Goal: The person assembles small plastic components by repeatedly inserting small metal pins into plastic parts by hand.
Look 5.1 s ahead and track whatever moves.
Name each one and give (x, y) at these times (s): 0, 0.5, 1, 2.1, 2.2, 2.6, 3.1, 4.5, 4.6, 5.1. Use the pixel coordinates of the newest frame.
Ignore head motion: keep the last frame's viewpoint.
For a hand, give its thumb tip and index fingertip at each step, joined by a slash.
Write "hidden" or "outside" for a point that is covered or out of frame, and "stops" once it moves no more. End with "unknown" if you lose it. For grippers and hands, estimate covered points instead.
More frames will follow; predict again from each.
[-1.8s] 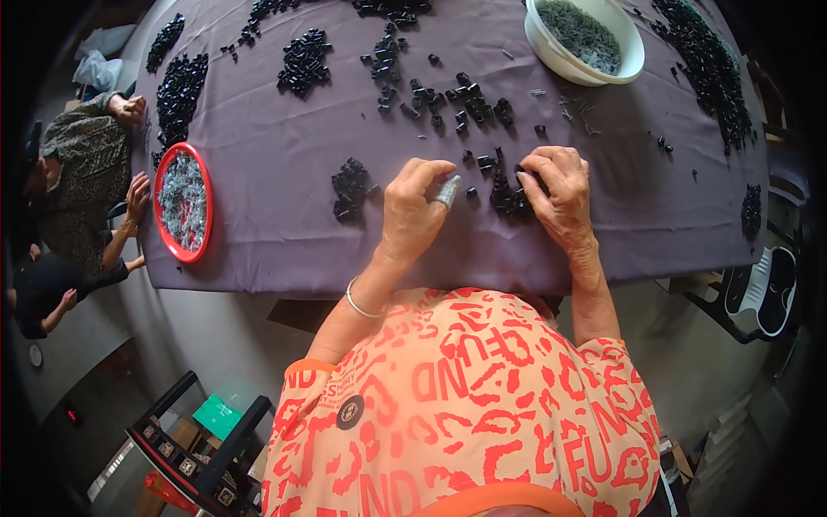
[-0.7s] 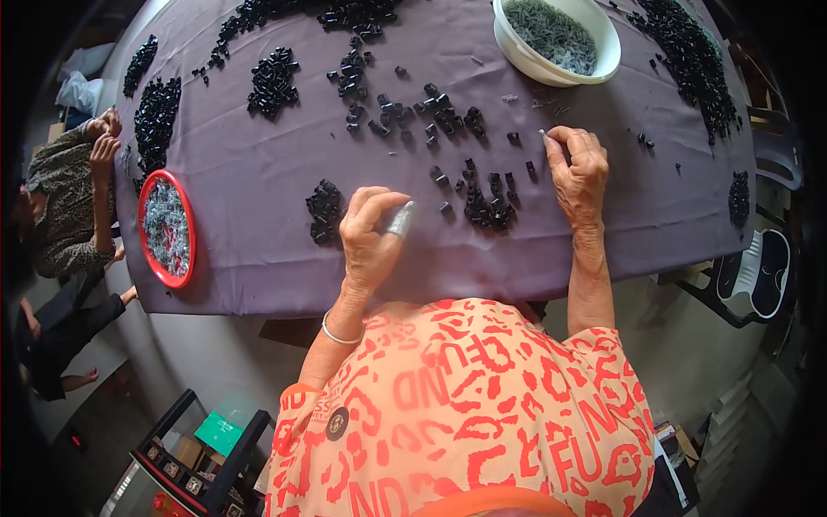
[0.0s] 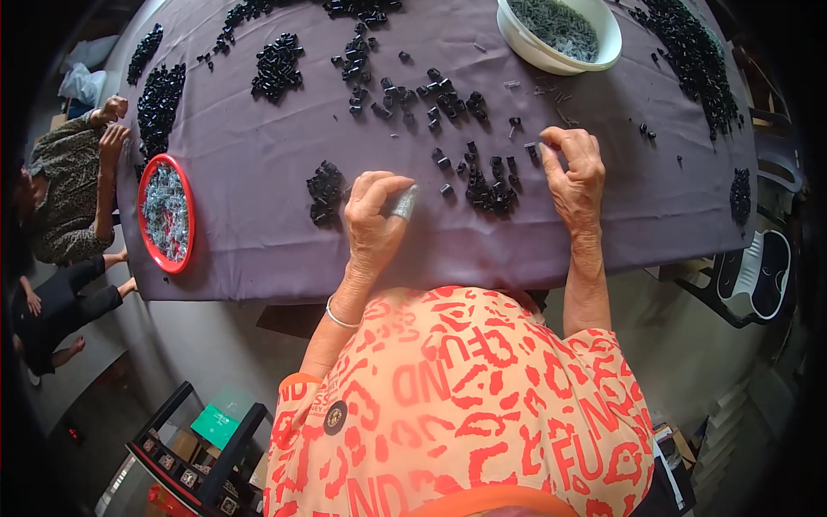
small metal pin: (540, 142) (537, 152) (533, 163) (463, 193) (451, 199) (443, 217) (445, 228) (427, 220) (428, 220) (432, 211)
small black plastic insert: hidden hidden hidden (440, 190) (441, 198) (440, 215) (441, 226) (422, 222) (423, 221) (424, 213)
left hand: (407, 197)/(404, 185) (412, 190)/(410, 179) (418, 161)/(415, 151) (427, 200)/(433, 183) (427, 205)/(435, 190) (431, 222)/(433, 209) (435, 234)/(440, 220) (408, 228)/(417, 217) (410, 229)/(417, 217) (410, 221)/(418, 206)
right hand: (546, 146)/(548, 137) (528, 139)/(530, 134) (537, 168)/(540, 159) (473, 195)/(476, 192) (464, 199)/(465, 195) (455, 217)/(451, 213) (453, 231)/(455, 226) (465, 201)/(457, 191) (463, 199)/(455, 188) (468, 196)/(463, 177)

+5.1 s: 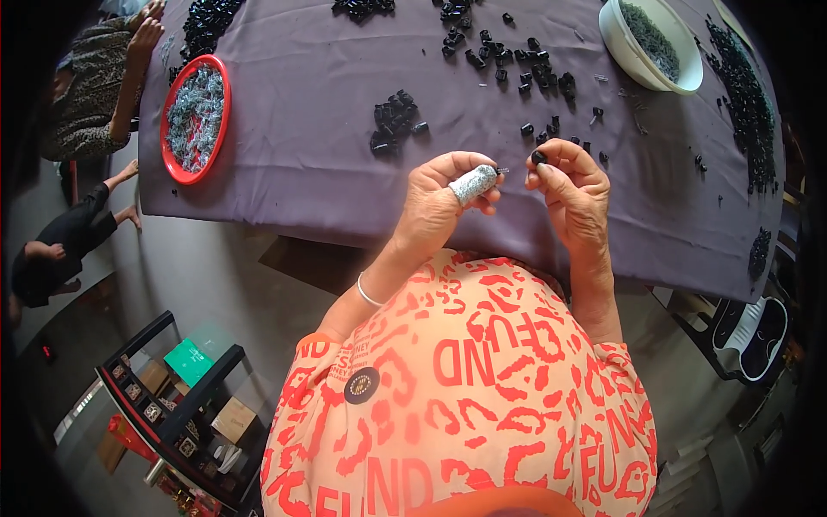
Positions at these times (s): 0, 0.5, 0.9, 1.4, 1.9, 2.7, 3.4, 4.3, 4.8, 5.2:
small black plastic insert: (498, 171) (494, 174) (492, 172) (498, 173) (502, 182) (504, 188) hidden hidden hidden hidden
black plastic cap: (539, 158) (541, 161) (535, 166) (536, 175) (523, 182) (513, 188) (507, 174) hidden hidden hidden
left hand: (483, 175)/(491, 163) (479, 175)/(487, 169) (477, 173)/(485, 167) (485, 178)/(491, 167) (491, 190)/(494, 174) (493, 200)/(497, 185) (493, 178)/(497, 165) (494, 174)/(497, 170) (472, 182)/(466, 161) (478, 177)/(476, 161)
right hand: (543, 167)/(542, 148) (546, 170)/(543, 148) (533, 173)/(534, 149) (536, 179)/(535, 165) (527, 193)/(528, 174) (521, 198)/(521, 183) (515, 180)/(512, 169) (513, 185)/(503, 154) (431, 191)/(430, 143) (453, 183)/(455, 143)

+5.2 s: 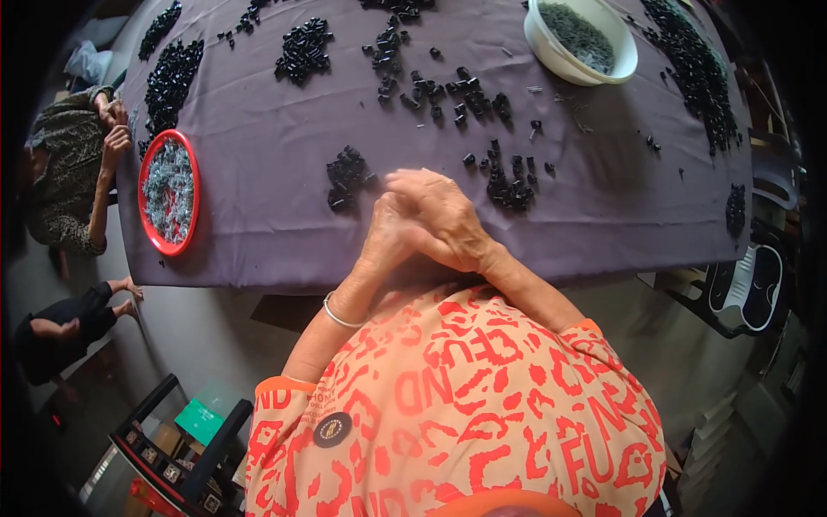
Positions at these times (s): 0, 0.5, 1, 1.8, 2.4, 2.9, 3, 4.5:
small metal pin: hidden hidden (559, 164) (512, 175) (471, 186) (460, 205) (458, 212) (449, 196)
small black plastic insert: hidden hidden hidden (458, 157) (451, 188) (454, 206) (452, 209) (443, 199)
left hand: (433, 213)/(429, 198) (364, 178)/(359, 165) (480, 149)/(485, 136) (448, 161)/(448, 156) (439, 193)/(443, 184) (450, 213)/(441, 191) (449, 217)/(443, 196) (434, 202)/(428, 186)
right hand: (407, 226)/(403, 189) (529, 131)/(536, 134) (563, 166)/(566, 161) (515, 176)/(516, 170) (473, 192)/(474, 186) (471, 208)/(470, 204) (469, 212)/(468, 208) (481, 172)/(483, 158)

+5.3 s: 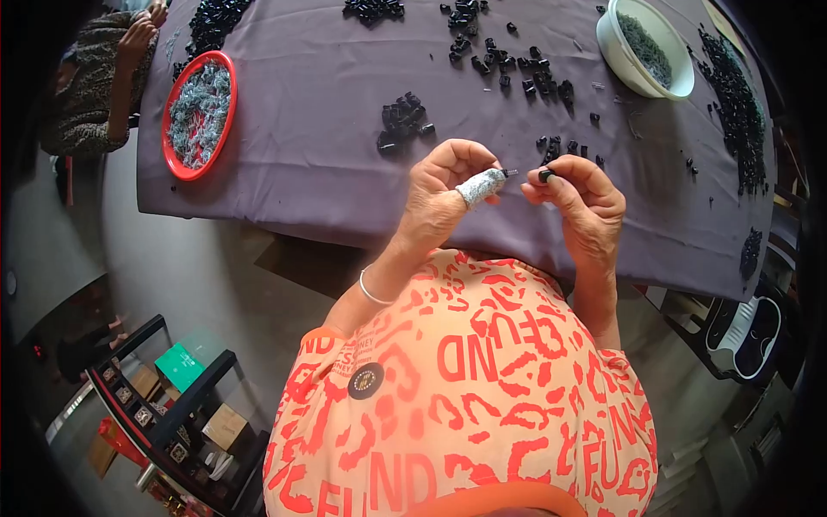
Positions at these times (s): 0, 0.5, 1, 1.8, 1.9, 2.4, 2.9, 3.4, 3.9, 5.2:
small black plastic insert: (505, 172) (509, 179) (515, 182) (518, 190) (516, 190) hidden hidden hidden hidden hidden
black plastic cap: (545, 174) (550, 170) (546, 177) (526, 190) (523, 189) (520, 184) (512, 173) hidden hidden hidden
left hand: (497, 176)/(490, 158) (500, 184)/(493, 165) (505, 187)/(500, 167) (505, 197)/(503, 176) (504, 196)/(502, 176) (508, 192)/(506, 174) (497, 174)/(503, 164) (505, 172)/(505, 168) (489, 176)/(484, 162) (493, 153)/(500, 130)
right hand: (551, 181)/(548, 163) (542, 178)/(545, 160) (552, 184)/(550, 169) (531, 198)/(533, 184) (530, 199)/(531, 184) (527, 191)/(528, 178) (518, 179)/(514, 148) (519, 181)/(514, 151) (455, 191)/(459, 139) (576, 150)/(580, 139)

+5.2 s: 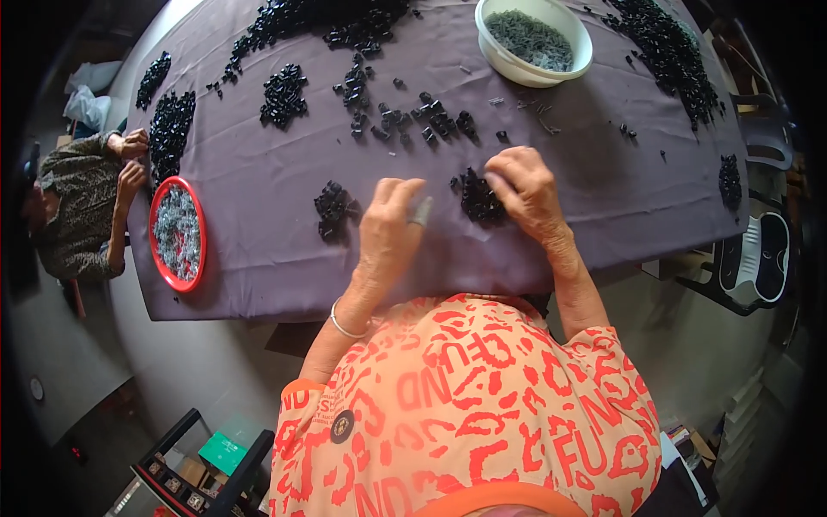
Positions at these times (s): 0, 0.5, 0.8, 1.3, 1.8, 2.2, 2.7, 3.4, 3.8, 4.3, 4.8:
small metal pin: hidden hidden hidden hidden (514, 183) (502, 186) (501, 189) (476, 200) (448, 215) (446, 247) (431, 234)
small black plastic insert: hidden hidden hidden hidden hidden hidden hidden (450, 195) (444, 213) (443, 245) (425, 236)
left hand: (421, 204)/(418, 183) (457, 202)/(456, 187) (445, 212)/(449, 195) (417, 224)/(418, 211) (446, 195)/(445, 183) (450, 198)/(452, 185) (429, 196)/(428, 184) (443, 199)/(443, 189) (435, 223)/(435, 214) (438, 250)/(438, 242) (411, 239)/(414, 235)
right hand: (499, 171)/(497, 159) (521, 153)/(517, 139) (536, 162)/(535, 149) (486, 135)/(484, 127) (520, 186)/(519, 180) (507, 192)/(508, 185) (505, 195)/(507, 190) (482, 201)/(483, 197) (456, 219)/(455, 214) (452, 252)/(456, 246) (487, 204)/(484, 196)

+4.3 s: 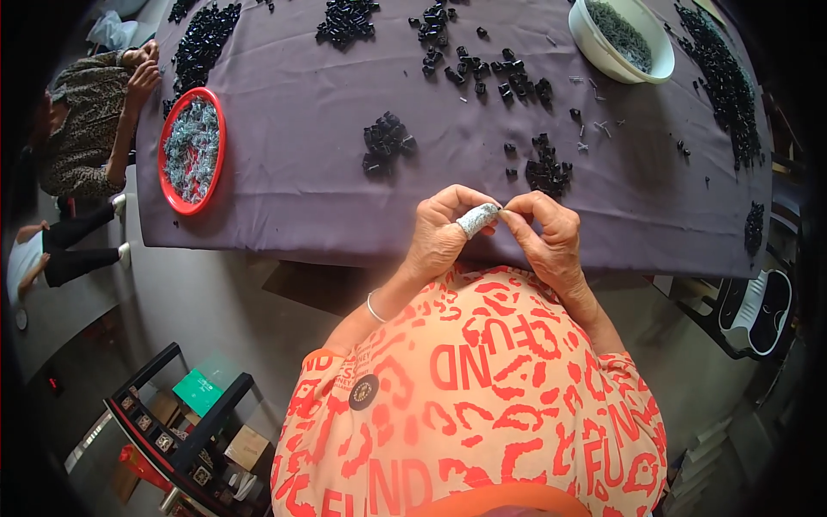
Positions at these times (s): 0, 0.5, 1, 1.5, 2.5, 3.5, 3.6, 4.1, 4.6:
small metal pin: (500, 209) (489, 193) hidden hidden (487, 196) (513, 196) (516, 200) hidden hidden
small black plastic insert: (496, 207) (481, 192) (477, 198) (478, 198) (479, 196) (506, 197) (508, 200) (507, 206) hidden
black plastic cap: hidden hidden hidden hidden (529, 167) (533, 193) (529, 197) (515, 204) (491, 196)
left hand: (490, 211)/(491, 203) (466, 193)/(469, 190) (462, 198)/(467, 195) (460, 197)/(469, 194) (463, 198)/(469, 191) (496, 202)/(495, 193) (497, 205)/(496, 196) (496, 214)/(495, 201) (482, 205)/(485, 196)
right hand: (505, 216)/(511, 211) (547, 176)/(547, 168) (573, 167)/(572, 156) (532, 173)/(531, 155) (532, 174)/(532, 155) (537, 199)/(538, 180) (532, 208)/(536, 188) (519, 216)/(522, 200) (501, 205)/(497, 193)

